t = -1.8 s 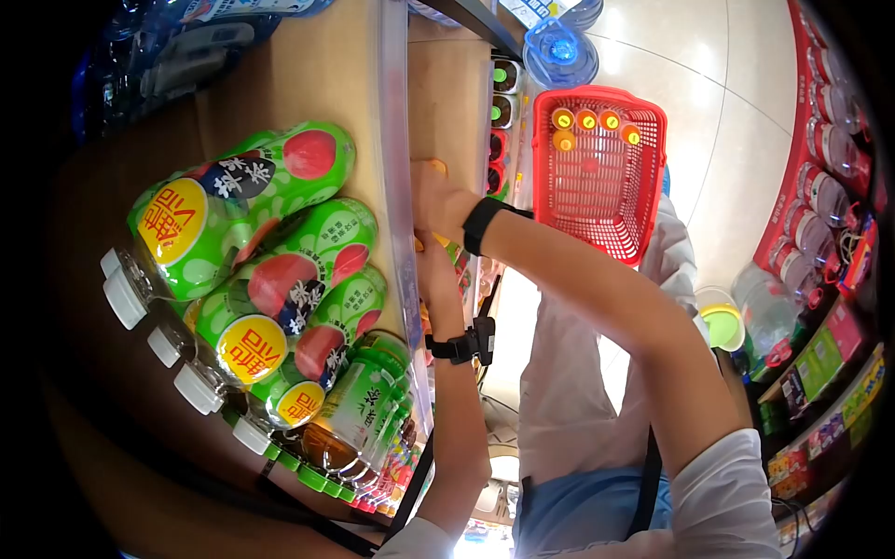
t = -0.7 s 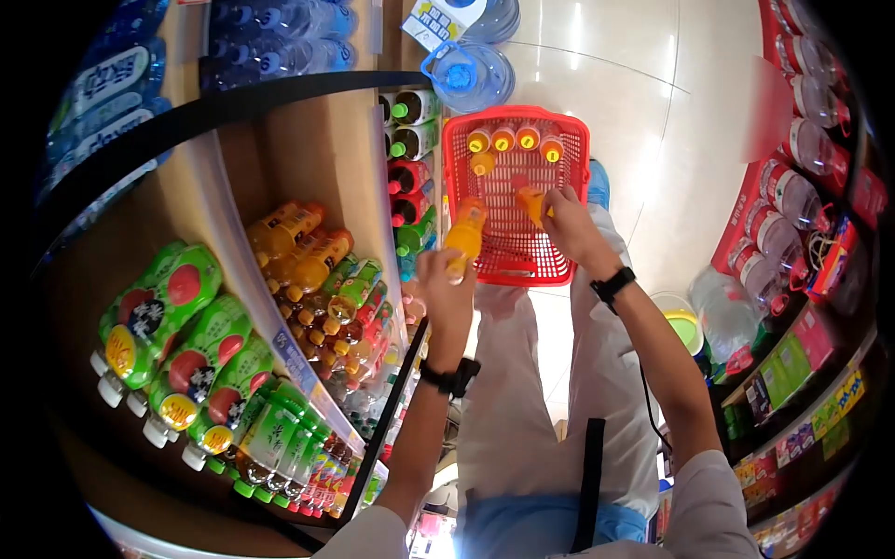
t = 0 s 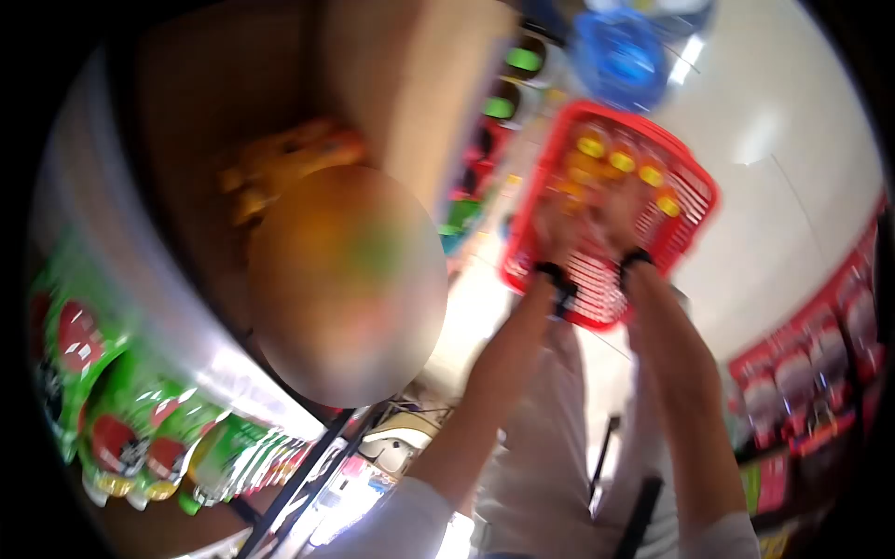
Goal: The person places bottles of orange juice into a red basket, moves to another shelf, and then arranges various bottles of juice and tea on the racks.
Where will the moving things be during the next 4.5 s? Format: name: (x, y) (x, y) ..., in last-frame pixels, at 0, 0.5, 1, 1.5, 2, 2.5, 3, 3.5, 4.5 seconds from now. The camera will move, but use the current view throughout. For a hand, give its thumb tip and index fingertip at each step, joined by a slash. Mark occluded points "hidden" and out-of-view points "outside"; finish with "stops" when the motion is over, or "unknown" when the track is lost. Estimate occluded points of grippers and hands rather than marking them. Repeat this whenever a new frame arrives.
orange juice bottle: (624, 196) (614, 178) stops
orange juice bottle: hidden hidden hidden hidden (452, 339) (609, 233) (601, 202) stops
orange juice bottle: hidden hidden hidden hidden (477, 268) (657, 231) (645, 191) stops
left hand: (581, 210)/(574, 198) (571, 210)/(558, 187) (354, 275)/(306, 270) (313, 251)/(304, 240) (461, 365)/(426, 349) (610, 239)/(595, 231) (605, 210)/(590, 202) (592, 213)/(579, 201) (292, 214)/(275, 204)
right hand: (594, 197)/(597, 172) (596, 222)/(600, 180) (464, 225)/(460, 197) (272, 222)/(269, 210) (484, 327)/(527, 277) (655, 244)/(671, 226) (643, 203)/(644, 183) (605, 233)/(613, 207) (266, 199)/(255, 181)

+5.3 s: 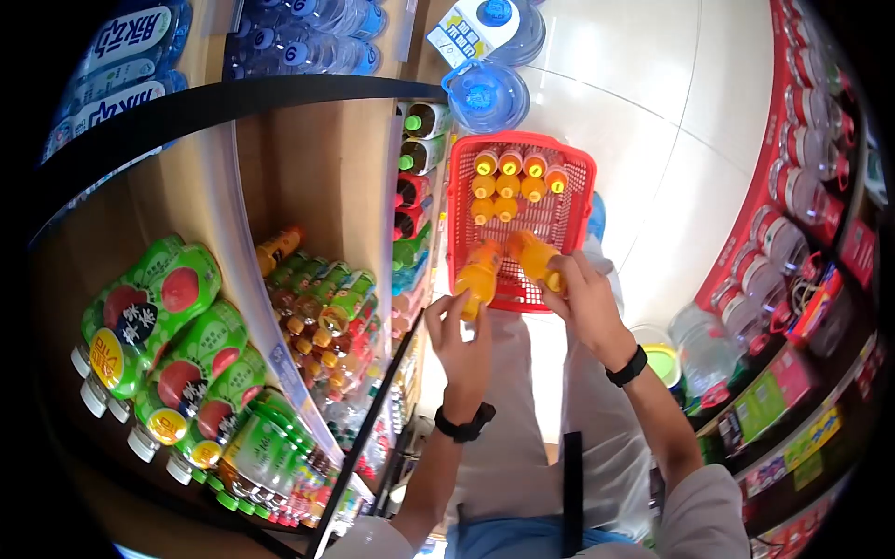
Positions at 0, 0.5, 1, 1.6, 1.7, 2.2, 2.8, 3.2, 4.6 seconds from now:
orange juice bottle: (477, 278) (516, 212) (522, 205) (523, 213) stops
orange juice bottle: (536, 259) (544, 200) (550, 191) stops
orange juice bottle: (278, 247) (278, 247) (278, 247) hidden hidden hidden (538, 263) (547, 226) (536, 221)
green-label juice bottle: hidden hidden hidden hidden hidden hidden (337, 300) (386, 293) (465, 239)
left hand: (487, 303)/(475, 287) (531, 220)/(526, 206) (527, 216)/(517, 202) (342, 316)/(314, 310) (331, 324)/(309, 317) (335, 321)/(317, 312) (341, 312)/(319, 302) (397, 316)/(369, 317) (457, 245)/(461, 242)
right hand: (549, 287)/(560, 265) (552, 212)/(545, 196) (554, 215)/(547, 192) (281, 281)/(270, 274) (265, 284)/(256, 275) (282, 265)/(273, 248) (536, 281)/(549, 256) (543, 231)/(554, 220) (521, 254)/(519, 257)

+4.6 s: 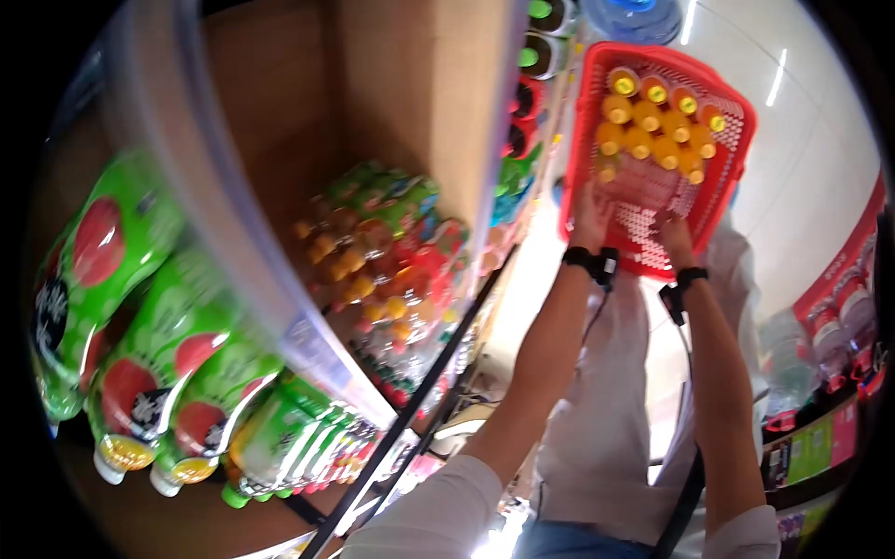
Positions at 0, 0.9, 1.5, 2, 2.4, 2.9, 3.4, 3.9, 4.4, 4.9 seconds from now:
green-label juice bottle: hidden hidden (423, 209) (658, 220) (645, 171) (610, 155) (626, 161) (642, 168) stops
green-label juice bottle: hidden hidden (519, 210) (693, 241) (665, 179) (637, 164) (667, 176) stops
green-label juice bottle: hidden hidden (363, 189) (363, 189) (363, 189) (363, 189) (363, 189) (390, 185) (423, 181) (691, 255)
left hand: (597, 173)/(598, 171) (369, 232)/(350, 230) (440, 254)/(425, 250) (661, 243)/(652, 234) (659, 175)/(650, 170) (651, 175)/(637, 158) (475, 204)/(442, 187) (351, 203)/(329, 196) (429, 241)/(387, 221) (672, 239)/(685, 231)
right hand: (665, 199)/(661, 202) (387, 248)/(388, 226) (578, 245)/(581, 244) (701, 253)/(694, 262) (662, 176)/(657, 182) (662, 169)/(652, 172) (547, 171)/(544, 151) (329, 220)/(326, 209) (429, 230)/(400, 197) (698, 282)/(689, 261)

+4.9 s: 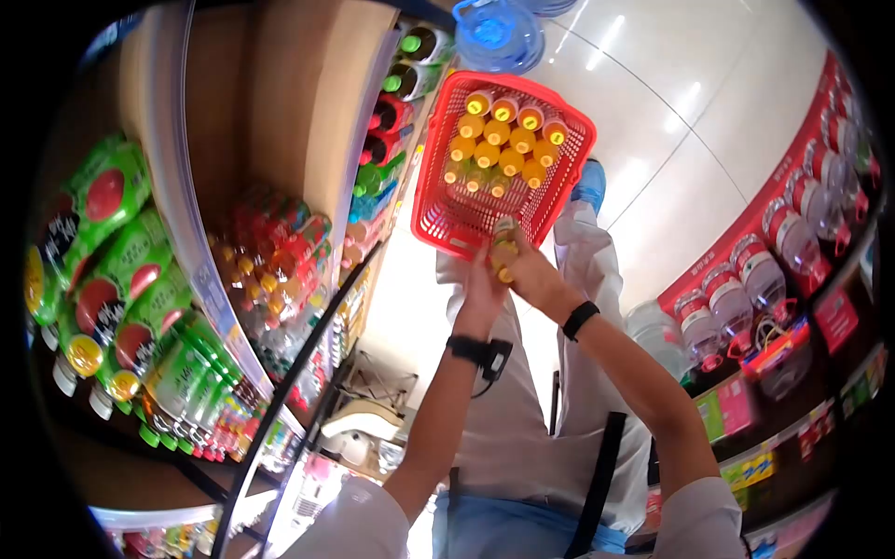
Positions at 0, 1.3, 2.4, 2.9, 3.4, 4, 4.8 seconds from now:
green-label juice bottle: (503, 247) (500, 217) stops
left hand: (487, 234)/(503, 228) (512, 207)/(516, 203) (560, 433)/(551, 417) (630, 417)/(636, 411) (614, 430)/(614, 419) (603, 446)/(604, 437) (578, 461)/(576, 442)
right hand: (506, 268)/(494, 250) (602, 222)/(599, 210) (702, 68)/(682, 60) (734, 107)/(702, 69) (679, 227)/(656, 175) (660, 175)/(640, 139) (337, 197)/(334, 178)

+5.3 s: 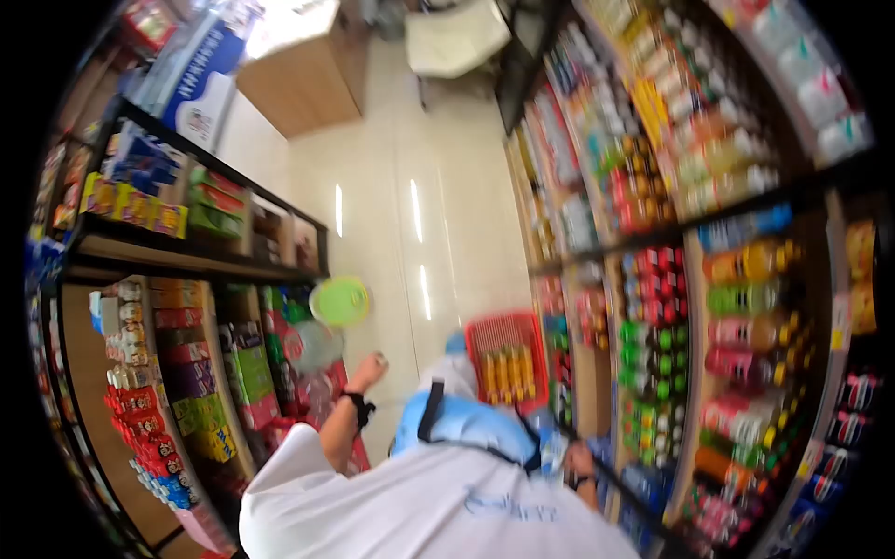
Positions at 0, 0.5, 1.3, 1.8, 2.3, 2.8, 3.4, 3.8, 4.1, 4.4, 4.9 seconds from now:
left hand: (388, 362)/(380, 352) (404, 332)/(392, 320) (421, 394)/(419, 397) (428, 445)/(426, 450) (430, 428)/(425, 424) (434, 436)/(428, 431) stops
right hand: (571, 445)/(567, 448) (570, 355)/(569, 355) unknown

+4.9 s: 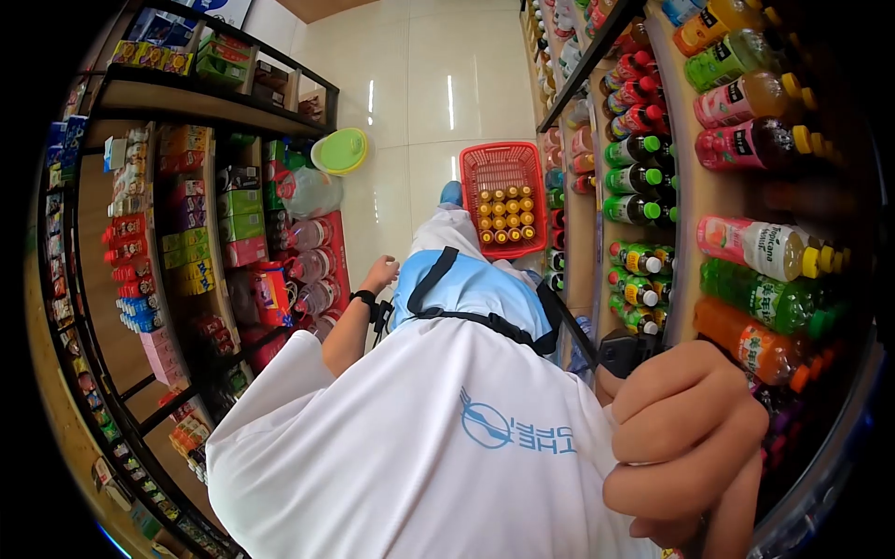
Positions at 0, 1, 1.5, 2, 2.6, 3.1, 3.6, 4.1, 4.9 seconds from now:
red-label dark juice bottle: hidden hidden hidden (584, 185) (584, 185) (577, 180) (564, 182) (498, 174) (509, 173)
red-label dark juice bottle: hidden hidden hidden hidden (614, 189) (611, 188) (585, 186) (520, 167) (519, 168)
left hand: (397, 259)/(394, 255) (392, 262)/(387, 257) (366, 231)/(367, 225) (373, 172)/(375, 170) (545, 180)/(550, 169) (586, 187)/(589, 178) (562, 192)/(562, 188) (503, 175)/(505, 169) (509, 175)/(514, 172)
right hand: (638, 517)/(671, 493) (674, 334)/(688, 299) (552, 173)/(561, 178) (577, 208)/(587, 203) (612, 200)/(625, 205) (609, 185)/(625, 178) (587, 193)/(598, 184) (524, 167)/(528, 159) (517, 172)/(519, 168)

